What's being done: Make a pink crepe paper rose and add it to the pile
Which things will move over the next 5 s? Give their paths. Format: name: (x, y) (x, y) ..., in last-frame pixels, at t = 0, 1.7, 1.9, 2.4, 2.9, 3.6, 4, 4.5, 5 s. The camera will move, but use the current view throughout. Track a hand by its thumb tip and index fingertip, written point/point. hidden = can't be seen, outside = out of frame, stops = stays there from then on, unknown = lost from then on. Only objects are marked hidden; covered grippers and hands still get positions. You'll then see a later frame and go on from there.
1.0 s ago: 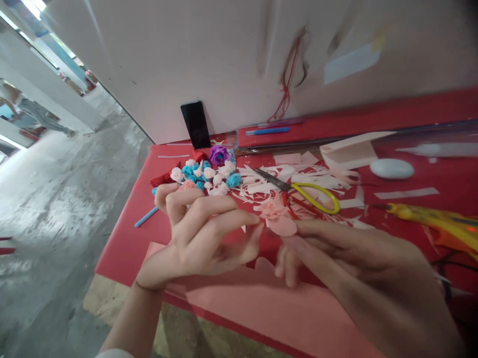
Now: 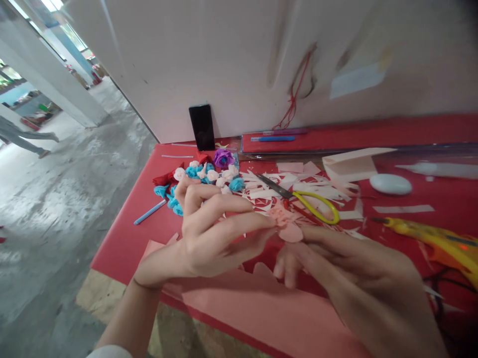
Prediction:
pink crepe paper rose: (284, 220) (276, 223) (276, 222) (282, 221) (276, 229) (280, 236) (278, 235) (277, 235) (269, 236)
right hand: (279, 238)/(279, 263) (269, 241)/(279, 274) (269, 244)/(278, 273) (276, 235)/(270, 253) (267, 245)/(251, 245) (284, 249)/(266, 258) (294, 244)/(279, 261) (292, 243)/(274, 251) (289, 244)/(267, 249)

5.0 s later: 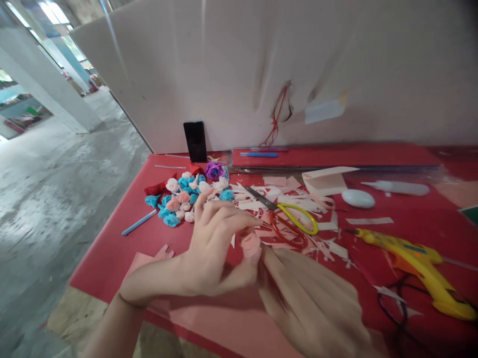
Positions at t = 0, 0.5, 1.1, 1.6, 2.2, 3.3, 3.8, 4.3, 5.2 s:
pink crepe paper rose: (251, 245) (254, 256) (257, 270) (260, 290) (260, 287) (256, 285) (268, 288) (271, 294) (268, 296)
left hand: (249, 239)/(261, 228) (246, 238)/(262, 237) (258, 238)/(273, 264) (272, 277)/(270, 289) (271, 283)/(271, 299) (260, 256)/(258, 278) (268, 275)/(267, 281) (266, 289)/(258, 286) (268, 296)/(254, 293)
right hand: (267, 251)/(250, 257) (263, 246)/(257, 264) (280, 252)/(265, 281) (298, 278)/(251, 281) (268, 270)/(244, 289) (269, 259)/(265, 286) (265, 260)/(270, 279) (267, 262)/(268, 279) (270, 258)/(265, 285)

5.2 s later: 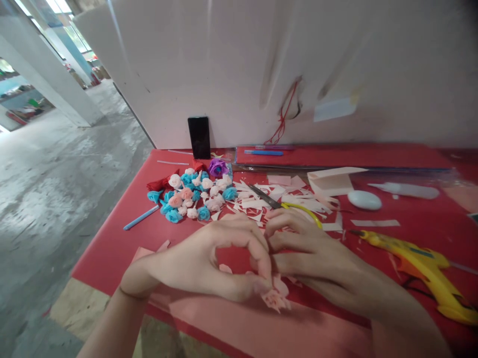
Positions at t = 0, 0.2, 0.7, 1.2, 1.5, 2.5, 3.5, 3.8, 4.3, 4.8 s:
pink crepe paper rose: (276, 295) (273, 294) (271, 292) (267, 293) (266, 296) (308, 264) (279, 230) (276, 233) (270, 219) (272, 214)
left hand: (277, 296)/(262, 293) (277, 292)/(263, 286) (273, 295)/(261, 291) (276, 280)/(276, 284) (276, 290)/(275, 299) (252, 226)/(262, 236) (278, 242)/(280, 232) (278, 247)/(274, 241) (272, 229)/(273, 220) (271, 222)/(273, 217)
right hand: (278, 257)/(271, 284) (276, 257)/(271, 284) (275, 256)/(269, 286) (279, 263)/(262, 290) (284, 264)/(272, 299) (307, 248)/(296, 267) (276, 237)/(272, 265) (271, 241)/(257, 259) (258, 224)/(256, 253) (272, 222)/(262, 238)

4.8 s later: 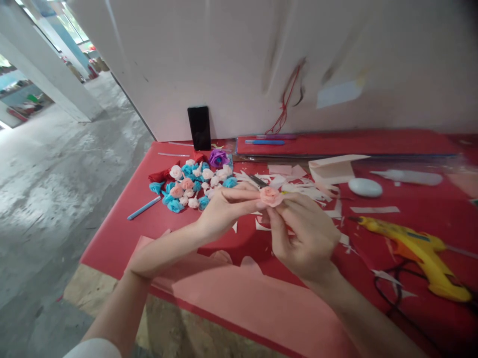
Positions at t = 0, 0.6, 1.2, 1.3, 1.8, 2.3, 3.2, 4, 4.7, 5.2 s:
pink crepe paper rose: (270, 197) (291, 193) (297, 196) (296, 196) (297, 197) (280, 192) (286, 209) (292, 209) stops
pink crepe paper petal: hidden hidden hidden hidden (191, 241) (200, 229) (236, 229) (185, 239) hidden hidden
left hand: (268, 203)/(271, 200) (195, 248)/(198, 247) (194, 249)/(192, 251) (194, 247)/(192, 249) (187, 235)/(190, 238) (199, 228)/(193, 229) (230, 227)/(234, 226) (188, 243)/(191, 246) (201, 239)/(202, 242) (220, 264)/(227, 263)
right hand: (269, 205)/(260, 220) (284, 203)/(278, 223) (289, 206)/(281, 225) (289, 206)/(281, 226) (293, 203)/(283, 222) (274, 206)/(272, 229) (273, 219)/(268, 246) (275, 218)/(271, 241) (277, 217)/(272, 240) (276, 216)/(278, 246)

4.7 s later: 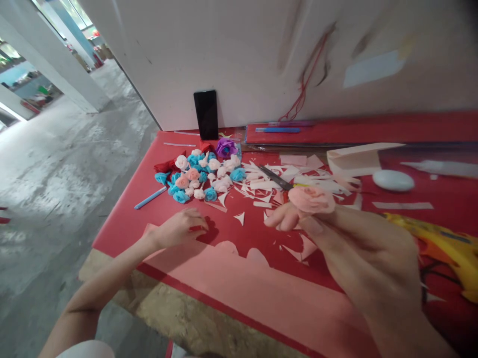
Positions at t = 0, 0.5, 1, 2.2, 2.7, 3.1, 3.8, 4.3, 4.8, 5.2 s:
pink crepe paper rose: (311, 200) (313, 200) (312, 203) (293, 216) (291, 218) (291, 218) (286, 210) (286, 203) (281, 198) (281, 198)
left hand: (206, 231)/(207, 233) (225, 255)/(233, 254) (224, 251)/(230, 253) (218, 237)/(220, 243) (206, 233)/(207, 242) (208, 236)/(208, 241) (254, 252)/(257, 251) (256, 254)/(257, 255) (255, 254)/(260, 256) (260, 254)/(260, 255)
right hand: (293, 211)/(285, 236) (291, 209)/(292, 242) (291, 205)/(281, 225) (279, 219)/(263, 223) (276, 217)/(259, 227) (279, 217)/(261, 228) (278, 206)/(271, 223) (284, 202)/(278, 220) (286, 201)/(275, 214) (286, 200)/(280, 215)

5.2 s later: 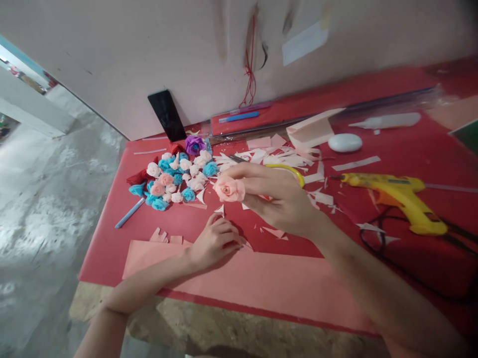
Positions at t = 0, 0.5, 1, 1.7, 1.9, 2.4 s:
pink crepe paper rose: (229, 189) (225, 189) (223, 189) (226, 186) (234, 181) (248, 220)
pink crepe paper petal: (245, 246) (246, 245) (248, 244) (246, 245) (237, 233) hidden
left hand: (244, 242)/(245, 243) (245, 247)/(246, 245) (246, 248)/(246, 246) (234, 239)/(235, 242) (222, 222)/(224, 228) (185, 201)/(202, 216)
right hand: (231, 190)/(233, 206) (230, 192)/(224, 205) (229, 191)/(223, 202) (232, 190)/(226, 203) (235, 188)/(232, 204) (240, 210)/(231, 225)

